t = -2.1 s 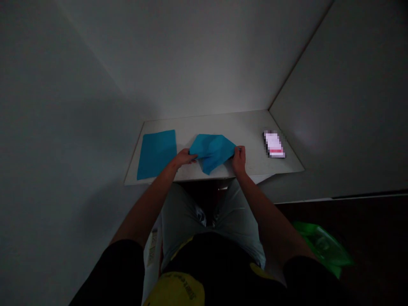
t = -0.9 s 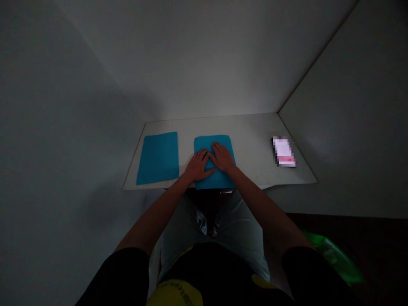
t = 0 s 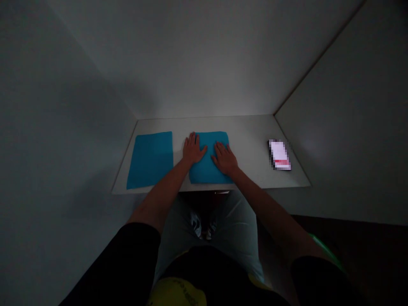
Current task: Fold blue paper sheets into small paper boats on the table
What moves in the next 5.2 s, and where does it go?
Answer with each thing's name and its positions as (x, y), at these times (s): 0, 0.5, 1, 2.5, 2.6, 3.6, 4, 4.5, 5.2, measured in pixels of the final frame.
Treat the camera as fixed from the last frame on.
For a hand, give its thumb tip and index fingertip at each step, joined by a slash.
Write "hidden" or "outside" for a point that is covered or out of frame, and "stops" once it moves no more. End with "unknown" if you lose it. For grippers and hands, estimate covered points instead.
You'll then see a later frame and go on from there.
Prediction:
blue paper sheet: (210, 158) (211, 158) (213, 162) (158, 158) (158, 157) (164, 158) stops
left hand: (206, 146)/(198, 134) (209, 167)/(202, 152) (204, 165)/(197, 155) (159, 159)/(150, 151) (163, 161)/(153, 152) (169, 162)/(155, 151) (167, 161)/(156, 152) (159, 165)/(140, 156) (152, 162)/(142, 146)
right hand: (212, 155)/(214, 144) (213, 164)/(218, 151) (214, 175)/(220, 158) (217, 172)/(225, 157) (216, 171)/(221, 157) (158, 142)/(160, 135) (195, 159)/(193, 147) (226, 168)/(231, 156) (226, 168)/(230, 157)

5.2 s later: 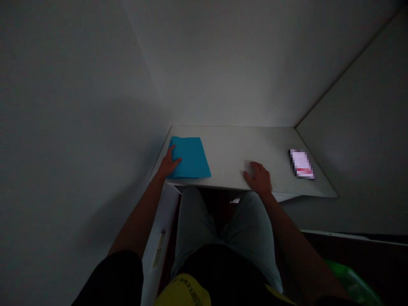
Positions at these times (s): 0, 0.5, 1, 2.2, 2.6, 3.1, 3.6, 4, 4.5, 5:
blue paper sheet: (189, 158) (218, 158) (231, 165) (233, 168) (233, 167) (235, 169) (234, 173) stops
left hand: (180, 159)/(174, 146) (206, 161)/(205, 147) (216, 161)/(213, 152) (229, 171)/(227, 161) (226, 168)/(215, 153) (227, 170)/(228, 161) (230, 185)/(231, 172) (231, 179)/(231, 175) (228, 174)/(231, 168) (228, 179)/(231, 173)
right hand: (245, 172)/(249, 162) (244, 169)/(247, 158) (250, 164)/(250, 152) (235, 170)/(234, 161) (244, 167)/(252, 156) (242, 170)/(240, 161) (236, 185)/(237, 170) (239, 183)/(238, 174) (243, 174)/(241, 170) (240, 181)/(235, 173)

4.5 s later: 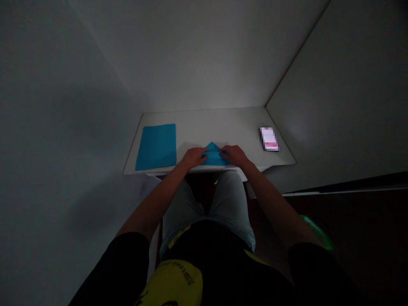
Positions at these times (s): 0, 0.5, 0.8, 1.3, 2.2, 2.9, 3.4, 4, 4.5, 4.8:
blue paper sheet: (213, 155) (211, 156) (213, 157) (211, 159) (210, 160) (210, 165) (210, 166) (211, 169) (212, 170) (211, 146)
left hand: (206, 157)/(209, 151) (207, 161)/(210, 155) (207, 171)/(206, 156) (197, 157)/(196, 156) (198, 163)/(201, 157) (197, 166)/(199, 163) (196, 166)/(194, 157) (198, 166)/(198, 163) (195, 169)/(196, 167) (197, 152)/(195, 151)
right hand: (221, 155)/(218, 151) (218, 161)/(213, 156) (223, 170)/(222, 155) (229, 159)/(227, 157) (224, 163)/(218, 157) (224, 164)/(220, 163) (223, 164)/(220, 154) (222, 163)/(221, 161) (225, 167)/(223, 166) (226, 150)/(226, 149)

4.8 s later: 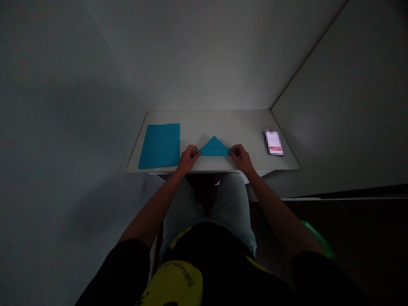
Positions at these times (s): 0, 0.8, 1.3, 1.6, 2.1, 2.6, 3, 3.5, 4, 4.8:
blue paper sheet: (214, 148) (212, 149) (214, 150) (216, 150) (210, 147) (208, 152) (210, 155) (213, 159) (214, 168) (215, 150)
left hand: (200, 153)/(198, 151) (201, 153)/(200, 152) (199, 153)/(198, 156) (202, 156)/(200, 158) (203, 157)/(201, 156) (201, 156)/(201, 147) (204, 158)/(205, 156) (204, 158)/(210, 154) (204, 170)/(210, 165) (211, 156)/(209, 148)
right hand: (229, 152)/(230, 151) (224, 154)/(224, 151) (220, 155)/(223, 152) (218, 151)/(224, 145) (214, 146)/(214, 139) (219, 155)/(214, 153) (217, 158)/(215, 157) (219, 157)/(214, 154) (221, 171)/(215, 165) (221, 152)/(225, 147)

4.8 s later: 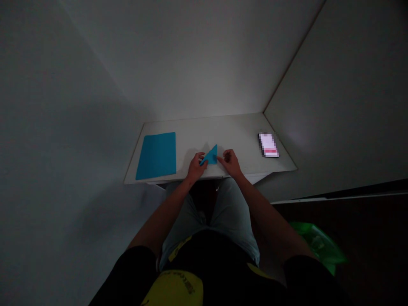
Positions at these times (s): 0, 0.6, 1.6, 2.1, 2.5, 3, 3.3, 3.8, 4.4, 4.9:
blue paper sheet: (211, 156) (216, 159) (213, 158) (212, 157) (211, 161) (212, 155) (210, 152) (210, 156) (204, 157) (217, 148)
left hand: (207, 161)/(205, 154) (215, 167)/(214, 158) (211, 165)/(212, 155) (208, 159)/(208, 159) (207, 157)/(208, 159) (204, 152)/(204, 155) (196, 148)/(196, 154) (207, 155)/(203, 155) (189, 149)/(191, 155) (193, 151)/(195, 153)
right hand: (217, 157)/(221, 152) (212, 162)/(212, 154) (215, 162)/(213, 152) (218, 158)/(217, 158) (214, 159)/(215, 160) (219, 153)/(220, 157) (223, 150)/(226, 154) (216, 157)/(222, 155) (218, 157)/(218, 154) (229, 157)/(227, 157)

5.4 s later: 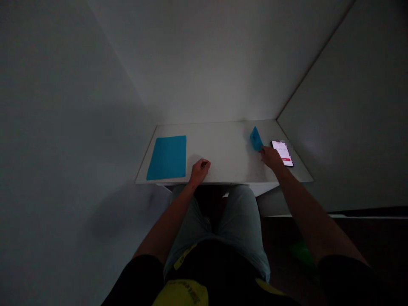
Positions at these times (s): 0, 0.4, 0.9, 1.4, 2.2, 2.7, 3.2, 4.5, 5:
blue paper sheet: (168, 156) (168, 156) (168, 156) (167, 158) (170, 153) (173, 154) (209, 167) (216, 160) (215, 166)
left hand: (211, 162)/(209, 164) (188, 169)/(184, 164) (179, 178)/(177, 169) (170, 178)/(176, 169) (170, 164)/(168, 165) (180, 161)/(185, 160) (214, 179)/(221, 179) (202, 168)/(198, 159) (208, 184)/(210, 171)
right hand: (260, 151)/(259, 150) (254, 152)/(260, 142) (222, 167)/(221, 162) (223, 167)/(221, 164) (223, 167)/(221, 165) (220, 168)/(221, 157) (227, 175)/(222, 173) (232, 167)/(236, 156) (226, 182)/(223, 168)

